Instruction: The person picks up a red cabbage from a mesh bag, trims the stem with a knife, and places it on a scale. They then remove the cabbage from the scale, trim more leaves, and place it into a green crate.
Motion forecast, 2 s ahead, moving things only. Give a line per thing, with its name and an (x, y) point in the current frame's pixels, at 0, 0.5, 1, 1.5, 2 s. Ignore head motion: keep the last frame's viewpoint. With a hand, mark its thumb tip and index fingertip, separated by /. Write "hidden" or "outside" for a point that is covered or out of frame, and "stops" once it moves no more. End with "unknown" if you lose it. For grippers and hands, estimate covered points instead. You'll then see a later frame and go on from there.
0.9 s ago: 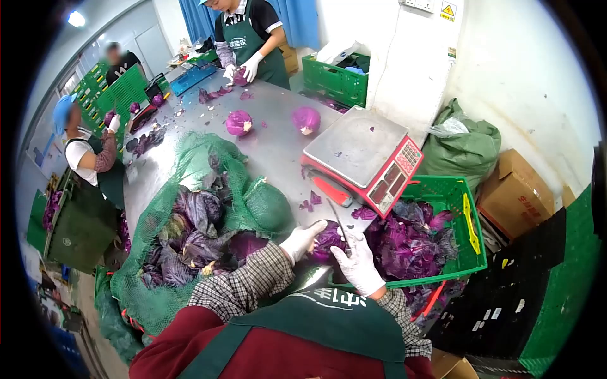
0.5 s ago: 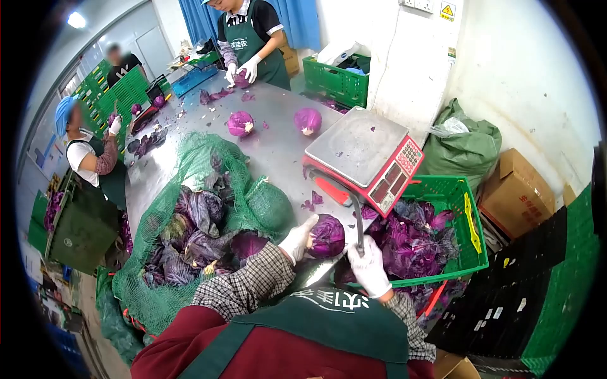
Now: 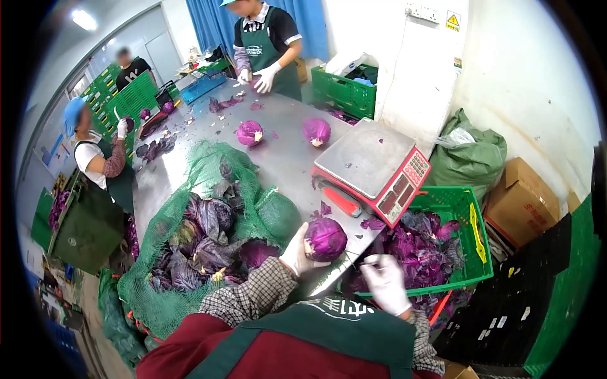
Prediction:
red cabbage: (324, 240) (328, 250) (332, 245) (336, 241) (340, 241)
knife: (366, 264) (344, 239) (347, 244) hidden hidden
left hand: (308, 222)/(328, 230) (318, 242)/(323, 250) (341, 266)/(320, 223) (344, 262)/(325, 224) (347, 263)/(329, 225)
right hand: (364, 268)/(370, 258) (346, 261)/(351, 246) (347, 258)/(350, 245) (344, 254)/(352, 236) (355, 234)/(357, 234)

